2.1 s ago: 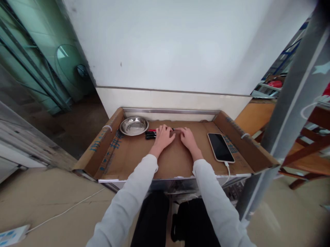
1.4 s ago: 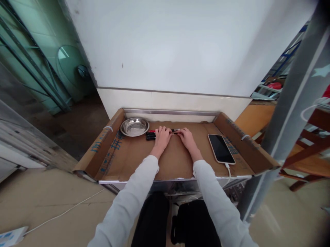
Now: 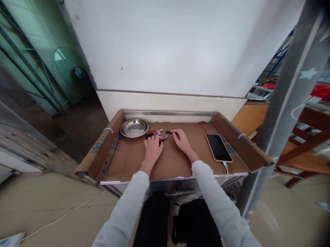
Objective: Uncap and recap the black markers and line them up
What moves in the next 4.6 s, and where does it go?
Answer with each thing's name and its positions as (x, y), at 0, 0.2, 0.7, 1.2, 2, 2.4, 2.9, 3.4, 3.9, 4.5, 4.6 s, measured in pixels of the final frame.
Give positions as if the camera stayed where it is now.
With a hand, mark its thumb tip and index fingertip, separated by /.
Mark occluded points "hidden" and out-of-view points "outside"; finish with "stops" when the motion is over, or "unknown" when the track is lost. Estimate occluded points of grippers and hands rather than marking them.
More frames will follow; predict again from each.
black marker: (162, 139) (164, 137) (172, 134) (167, 131) (170, 135) stops
left hand: (161, 142)/(161, 140) (162, 139)/(163, 136) (170, 131)/(169, 126) (159, 129)/(158, 127) (165, 139)/(170, 138) (172, 140)/(172, 139) (169, 136)/(171, 130) (168, 136)/(172, 132) (167, 136)/(168, 131) (162, 136)/(162, 133) (158, 137)/(158, 134)
right hand: (174, 134)/(171, 132) (172, 133)/(170, 132) (172, 135)/(170, 136) (178, 131)/(177, 129) (176, 140)/(172, 135) (175, 139)/(174, 138) (179, 134)/(177, 133) stops

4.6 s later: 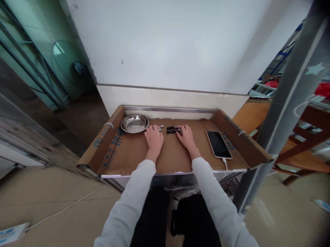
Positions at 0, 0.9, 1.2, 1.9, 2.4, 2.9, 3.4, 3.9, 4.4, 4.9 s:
black marker: (156, 130) (157, 131) (166, 129) (174, 134) (164, 127) (172, 135) (172, 138) (173, 136) (172, 134) (170, 134)
left hand: (159, 133)/(159, 130) (159, 133)/(157, 132) (167, 131)/(166, 130) (174, 132)/(174, 125) (160, 125)/(158, 122) (171, 139)/(174, 139) (168, 139)/(172, 135) (173, 140)/(173, 139) (168, 135)/(168, 133) (153, 134)/(154, 130)
right hand: (178, 132)/(177, 128) (171, 133)/(171, 132) (175, 128)/(172, 127) (173, 131)/(171, 132) (176, 130)/(175, 129) (179, 135)/(177, 133) (173, 142)/(172, 137) (180, 139)/(176, 138) (178, 136)/(176, 133) (178, 137)/(174, 136)

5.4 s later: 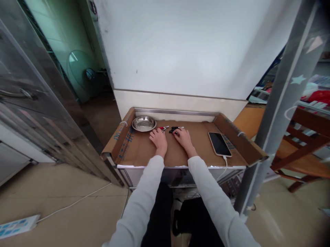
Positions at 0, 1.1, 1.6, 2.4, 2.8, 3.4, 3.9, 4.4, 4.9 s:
black marker: (159, 132) (173, 130) (177, 137) (178, 136) (177, 135) (176, 133) (176, 134) hidden hidden
red marker: (162, 128) (162, 128) (162, 128) (162, 128) (162, 128) (163, 127) (163, 130) (179, 131) (184, 133)
left hand: (163, 132)/(160, 132) (171, 129)/(170, 121) (177, 139)/(179, 140) (171, 140)/(176, 138) (174, 137)/(178, 136) (166, 131)/(169, 129) (162, 132)/(162, 130) (179, 134)/(182, 130) (182, 135)/(184, 129)
right hand: (175, 133)/(174, 133) (182, 134)/(180, 132) (183, 133)/(182, 132) (181, 140)/(180, 140) (182, 137)/(178, 136) (185, 137)/(182, 137) (186, 136)/(183, 133) (190, 130)/(185, 131) unknown

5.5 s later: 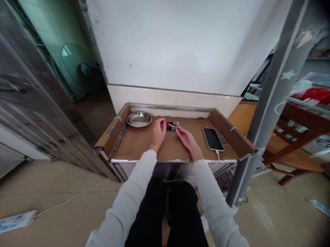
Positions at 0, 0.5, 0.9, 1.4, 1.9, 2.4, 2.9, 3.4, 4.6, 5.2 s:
red marker: (170, 126) (173, 130) stops
left hand: (166, 124)/(166, 121) (170, 135)/(172, 135) (170, 136)/(171, 133) (170, 135)/(169, 133) (159, 129)/(161, 127) (161, 129)/(162, 130) (163, 129)/(165, 129) (170, 136)/(171, 134) (170, 129)/(171, 129) (171, 130)/(172, 130)
right hand: (181, 130)/(181, 128) (177, 131)/(176, 129) (179, 135)/(173, 133) (179, 136)/(175, 133) (183, 134)/(181, 130) (181, 134)/(180, 132) (180, 133)/(177, 132) (180, 135)/(177, 135) (177, 130)/(175, 130) (178, 130)/(176, 129)

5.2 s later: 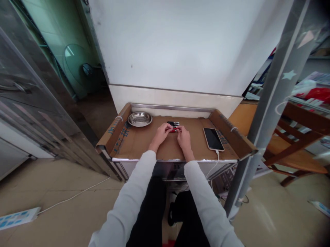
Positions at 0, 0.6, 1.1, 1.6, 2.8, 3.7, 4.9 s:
red marker: (173, 131) (173, 131) (175, 131) (172, 133) (158, 125) (153, 127) (153, 127)
left hand: (171, 129)/(172, 129) (172, 131)/(173, 128) (169, 133)/(175, 133) (173, 135)/(175, 133) (163, 125)/(164, 123) (168, 131)/(169, 131) (170, 130)/(172, 129)

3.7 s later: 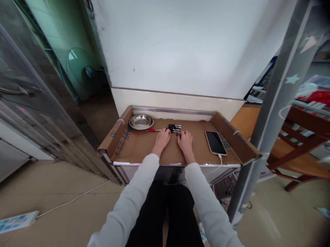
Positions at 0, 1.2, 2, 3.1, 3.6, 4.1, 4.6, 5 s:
black marker: (174, 133) (173, 133) (174, 133) (175, 133) (171, 131) (168, 131) (158, 133) (157, 132)
left hand: (170, 134)/(171, 134) (172, 133)/(173, 133) (175, 136)/(175, 133) (174, 135)/(174, 134) (173, 133)/(173, 132) (172, 131)/(171, 129) (161, 135)/(161, 133) (159, 134)/(160, 131)
right hand: (180, 136)/(180, 135) (179, 135)/(177, 135) (178, 134)/(175, 133) (183, 134)/(181, 133) (179, 135)/(176, 128) (179, 138)/(178, 124) (180, 136)/(178, 130) (180, 137)/(177, 132)

